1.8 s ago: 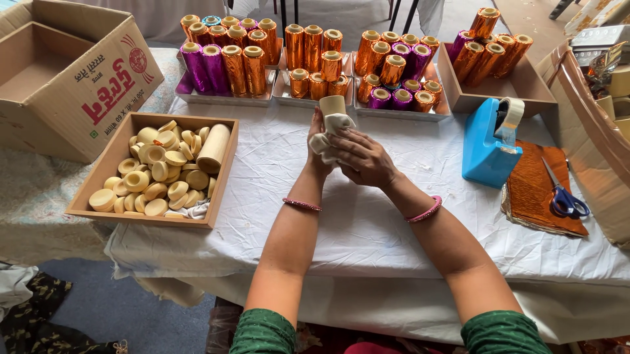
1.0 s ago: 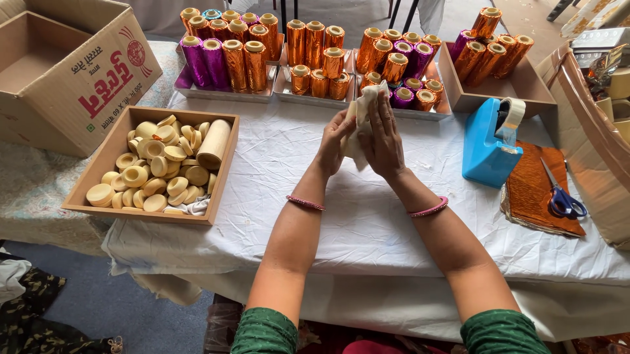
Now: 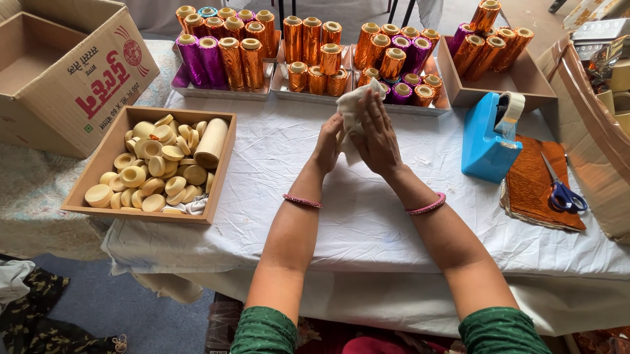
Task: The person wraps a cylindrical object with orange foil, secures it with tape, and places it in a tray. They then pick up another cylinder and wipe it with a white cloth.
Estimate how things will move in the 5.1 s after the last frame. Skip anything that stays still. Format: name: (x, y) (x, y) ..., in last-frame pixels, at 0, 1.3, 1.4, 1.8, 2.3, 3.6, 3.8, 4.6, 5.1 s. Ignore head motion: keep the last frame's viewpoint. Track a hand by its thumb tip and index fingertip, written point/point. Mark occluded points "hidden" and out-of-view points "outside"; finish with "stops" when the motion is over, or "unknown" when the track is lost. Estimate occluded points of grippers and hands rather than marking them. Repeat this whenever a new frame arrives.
pale wooden cylinder: (345, 130) (333, 113) (329, 112) (341, 114) (346, 119) (321, 111) (340, 124) (343, 119) (343, 128)
white wiping cloth: (353, 114) (332, 132) (331, 136) (348, 118) (353, 118) (330, 135) (350, 110) (356, 118) (349, 115)
left hand: (343, 115)/(355, 108) (319, 106)/(337, 100) (309, 106)/(324, 100) (330, 107)/(339, 102) (343, 108)/(346, 99) (303, 106)/(328, 102) (326, 105)/(349, 106) (343, 115)/(348, 106) (357, 128)/(348, 108)
right hand: (350, 132)/(356, 102) (337, 150)/(332, 131) (333, 160)/(326, 144) (348, 137)/(346, 118) (354, 130)/(361, 103) (334, 150)/(331, 124) (340, 141)/(335, 117) (352, 129)/(354, 107) (346, 133)/(347, 118)

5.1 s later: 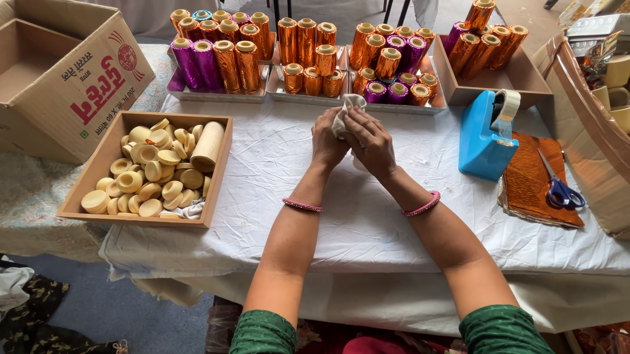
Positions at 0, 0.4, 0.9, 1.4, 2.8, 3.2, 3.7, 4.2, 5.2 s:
white wiping cloth: (346, 115) (348, 114) (352, 115) (346, 114) (352, 110) (346, 119) (364, 136) (356, 120) (338, 114)
left hand: (355, 127)/(346, 108) (354, 129)/(346, 106) (355, 131)/(344, 111) (352, 130)/(343, 108) (346, 128)/(339, 108) (348, 134)/(344, 110) (358, 151)/(353, 113) (346, 112)/(355, 102) (310, 109)/(341, 107)
right hand: (344, 133)/(345, 118) (346, 130)/(347, 113) (347, 133)/(343, 123) (342, 136)/(343, 118) (345, 131)/(341, 117) (347, 128)/(351, 104) (372, 113)/(356, 116) (357, 123)/(366, 95) (331, 148)/(325, 122)

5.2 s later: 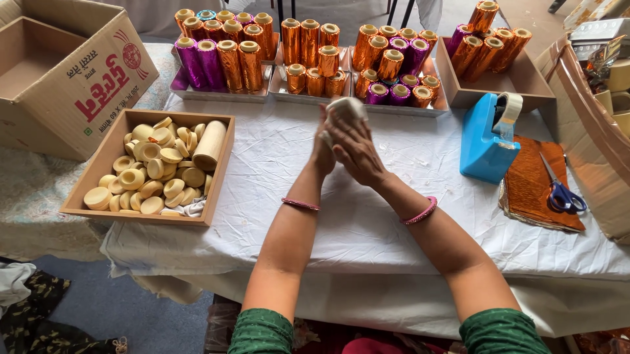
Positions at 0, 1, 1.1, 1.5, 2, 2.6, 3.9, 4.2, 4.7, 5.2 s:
pale wooden cylinder: (337, 128) (358, 146) (360, 146) (363, 137) (335, 116) (359, 132) (367, 116) (339, 115) (356, 128) (358, 132)
white wiping cloth: (343, 114) (366, 114) (370, 118) (367, 120) (331, 123) (364, 135) (367, 152) (332, 122) (363, 116) (366, 127)
left hand: (314, 109)/(345, 108) (359, 122)/(369, 121) (365, 125)/(374, 121) (373, 149)/(362, 120) (329, 115)/(326, 97) (362, 129)/(356, 116) (370, 118)/(356, 91) (332, 110)/(321, 94) (366, 134)/(355, 108) (370, 145)/(361, 114)
right hand: (335, 148)/(329, 122) (360, 121)/(359, 113) (366, 117)/(366, 111) (372, 115)/(365, 110) (338, 143)/(345, 109) (368, 113)/(363, 107) (385, 118)/(357, 110) (343, 138)/(346, 106) (365, 118)/(364, 109) (376, 109)/(366, 107)

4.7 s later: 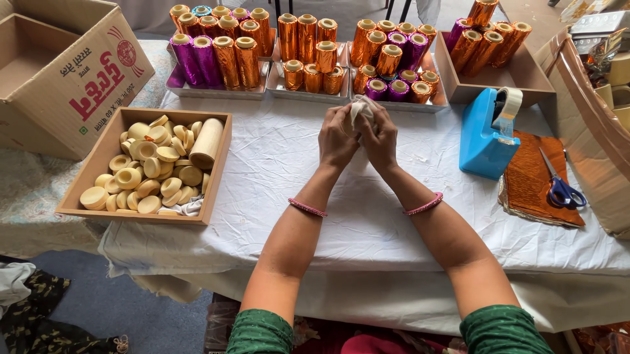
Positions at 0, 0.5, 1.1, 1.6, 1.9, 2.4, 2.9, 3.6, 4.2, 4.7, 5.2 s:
pale wooden cylinder: (354, 126) (356, 129) (335, 118) (363, 127) (357, 119) (341, 125) (353, 129) (351, 131) (342, 118) (354, 139) (342, 127)
white wiping cloth: (361, 113) (364, 124) (333, 125) (372, 140) (371, 137) (339, 125) (357, 133) (356, 125) (357, 143) (359, 119) (344, 124)
left hand: (364, 131)/(352, 105) (369, 142)/(359, 111) (317, 106)/(338, 101) (364, 131)/(361, 109) (369, 121)/(354, 98) (332, 108)/(350, 107) (360, 128)/(352, 110) (358, 131)/(351, 114) (352, 113)/(340, 97) (343, 108)/(362, 109) (353, 129)/(345, 106)
right hand: (363, 115)/(361, 107) (374, 106)/(364, 104) (335, 140)/(337, 109) (378, 108)/(366, 103) (378, 116)/(357, 114) (339, 131)/(336, 108) (358, 117)/(357, 106) (357, 117)/(358, 103) (362, 119)/(349, 117) (360, 119)/(364, 92) (343, 128)/(342, 109)

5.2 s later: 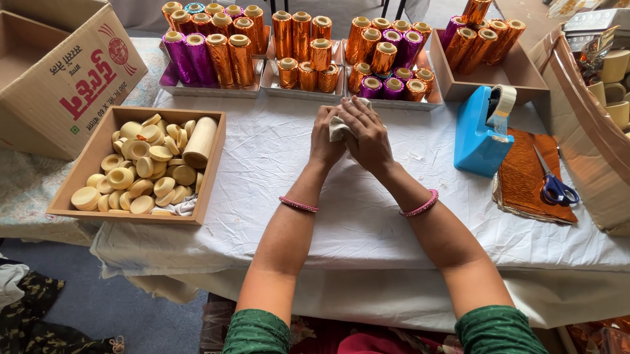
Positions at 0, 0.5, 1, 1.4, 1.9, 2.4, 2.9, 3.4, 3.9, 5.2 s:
pale wooden cylinder: (341, 126) (347, 116) (349, 126) (350, 117) (350, 120) (346, 129) (352, 129) (346, 112) (363, 123) (361, 136)
white wiping cloth: (344, 123) (349, 127) (352, 124) (356, 129) (352, 129) (350, 127) (356, 125) (354, 128) (377, 142) (383, 116)
left hand: (352, 128)/(344, 106) (361, 128)/(343, 102) (365, 137)/(353, 106) (363, 133)/(340, 105) (362, 137)/(348, 114) (361, 137)/(350, 109) (364, 141)/(353, 109) (354, 124)/(338, 104) (371, 137)/(361, 106) (354, 112)/(365, 112)
right hand: (342, 127)/(341, 108) (348, 125)/(342, 118) (346, 129)/(352, 101) (347, 131)/(349, 118) (345, 131)/(337, 122) (346, 130)/(345, 109) (351, 127)/(354, 107) (349, 131)/(340, 124) (393, 101)/(357, 100) (368, 120)/(370, 96)

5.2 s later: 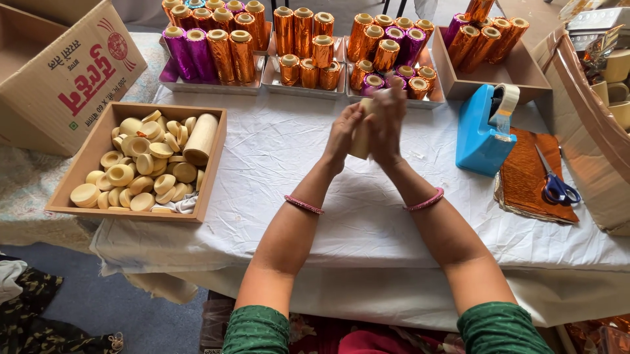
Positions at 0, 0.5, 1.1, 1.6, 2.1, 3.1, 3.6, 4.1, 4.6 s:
pale wooden cylinder: (362, 131) (326, 112) (331, 110) (355, 129) (344, 124) (345, 120) (354, 132) (338, 117) (323, 107)
white wiping cloth: (385, 110) (345, 159) (328, 118) (362, 113) (357, 110) (357, 123) (368, 111) (345, 105) (331, 116)
left hand: (356, 106)/(366, 106) (314, 99)/(307, 93) (311, 104)/(328, 94) (358, 111)/(363, 104) (328, 103)/(341, 101) (341, 104)/(340, 96) (351, 111)/(359, 105) (320, 106)/(333, 98) (310, 99)/(318, 99)
right hand: (370, 114)/(372, 90) (337, 126)/(332, 121) (326, 143)/(322, 114) (372, 111)/(376, 87) (348, 114)/(358, 89) (359, 112)/(352, 95) (366, 109)/(377, 81) (335, 130)/(329, 108) (323, 145)/(317, 117)

